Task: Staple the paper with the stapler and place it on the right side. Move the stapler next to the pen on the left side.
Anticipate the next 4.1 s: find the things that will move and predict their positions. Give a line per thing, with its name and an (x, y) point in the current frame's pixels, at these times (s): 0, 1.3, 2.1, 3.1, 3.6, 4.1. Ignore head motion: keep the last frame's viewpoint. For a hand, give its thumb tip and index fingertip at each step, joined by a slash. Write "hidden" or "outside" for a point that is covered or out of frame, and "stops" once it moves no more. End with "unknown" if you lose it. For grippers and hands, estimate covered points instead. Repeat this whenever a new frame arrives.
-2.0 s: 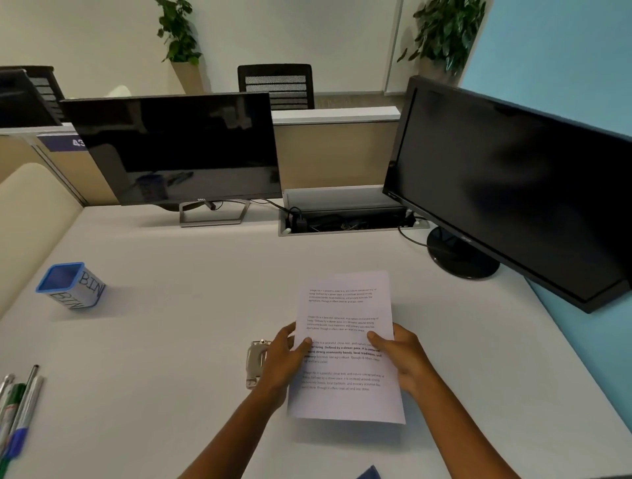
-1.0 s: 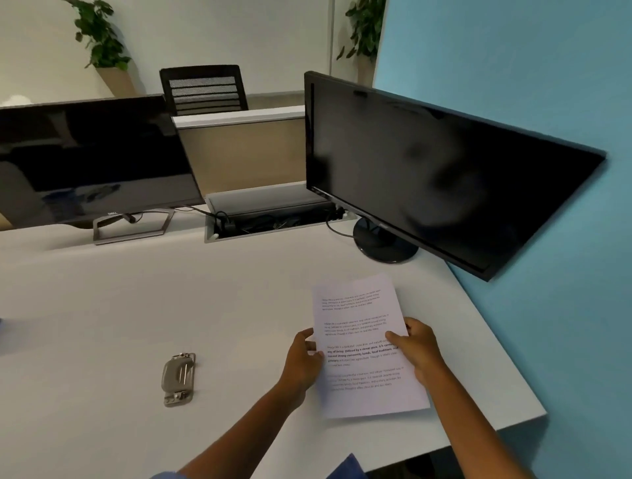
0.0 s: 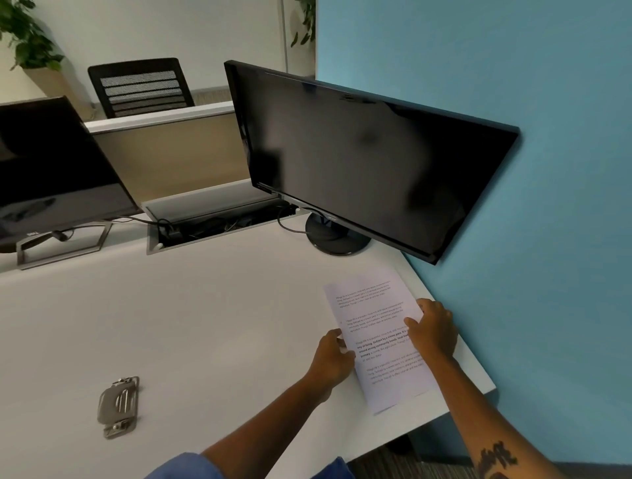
printed white paper sheets: (383, 338) (393, 326) stops
silver metal stapler (punch style): (118, 406) (118, 406) (118, 406) (114, 407) (80, 418) outside
left hand: (355, 354)/(352, 333) (247, 347)/(229, 314) (104, 395)/(94, 381) (92, 419)/(101, 403) (57, 434)/(67, 416) outside
right hand: (406, 319)/(420, 304) (325, 322)/(341, 299) (174, 379)/(182, 360) (120, 404)/(117, 396) (80, 417)/(82, 406) outside

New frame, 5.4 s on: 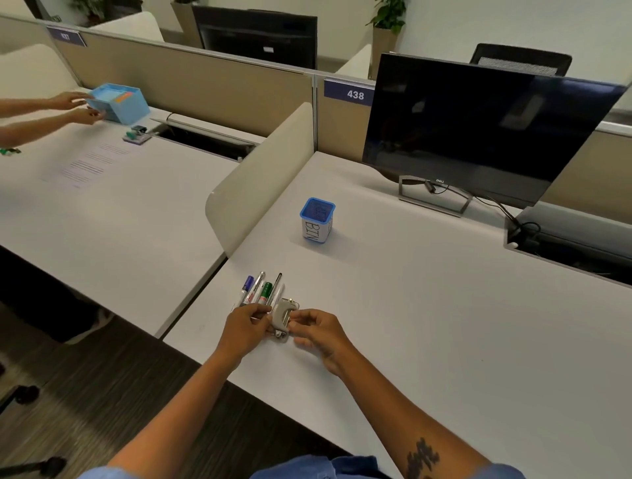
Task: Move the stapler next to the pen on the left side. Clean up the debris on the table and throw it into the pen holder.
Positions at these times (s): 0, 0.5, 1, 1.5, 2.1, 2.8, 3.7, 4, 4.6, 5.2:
left hand: (271, 315)/(271, 308) (319, 307)/(304, 283) (429, 344)/(405, 306) (476, 368)/(446, 329) (457, 375)/(433, 335) stops
right hand: (287, 326)/(289, 317) (329, 335)/(333, 316) (422, 368)/(434, 337) (497, 390)/(510, 362) (506, 388)/(501, 368) (497, 387)/(487, 370) (484, 403)/(483, 402) (482, 396)/(483, 400) (483, 405)/(481, 401) (499, 396)/(498, 402)

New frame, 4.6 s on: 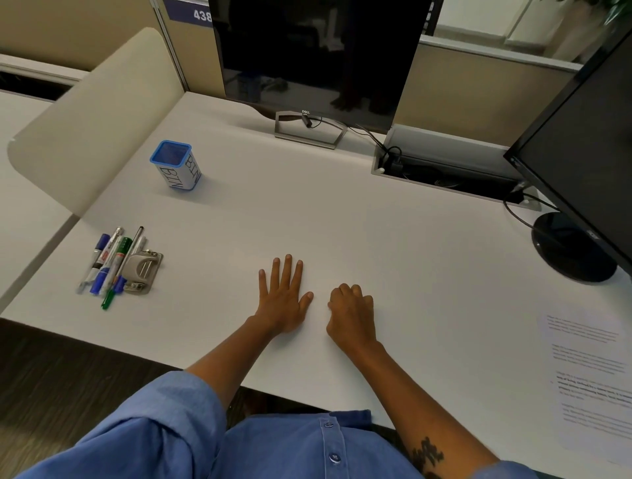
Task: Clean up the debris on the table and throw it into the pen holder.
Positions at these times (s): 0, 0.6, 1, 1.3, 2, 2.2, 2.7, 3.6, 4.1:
tiny paper debris: (338, 308) (341, 303) (324, 303) hidden hidden hidden hidden hidden hidden
right hand: (337, 311)/(334, 309) (349, 302)/(347, 306) (334, 300)/(335, 305) (331, 306)/(332, 307) (332, 311)/(332, 306) (336, 300)/(338, 302) (362, 301)/(352, 291) (264, 203)/(253, 200) (182, 149)/(180, 145)

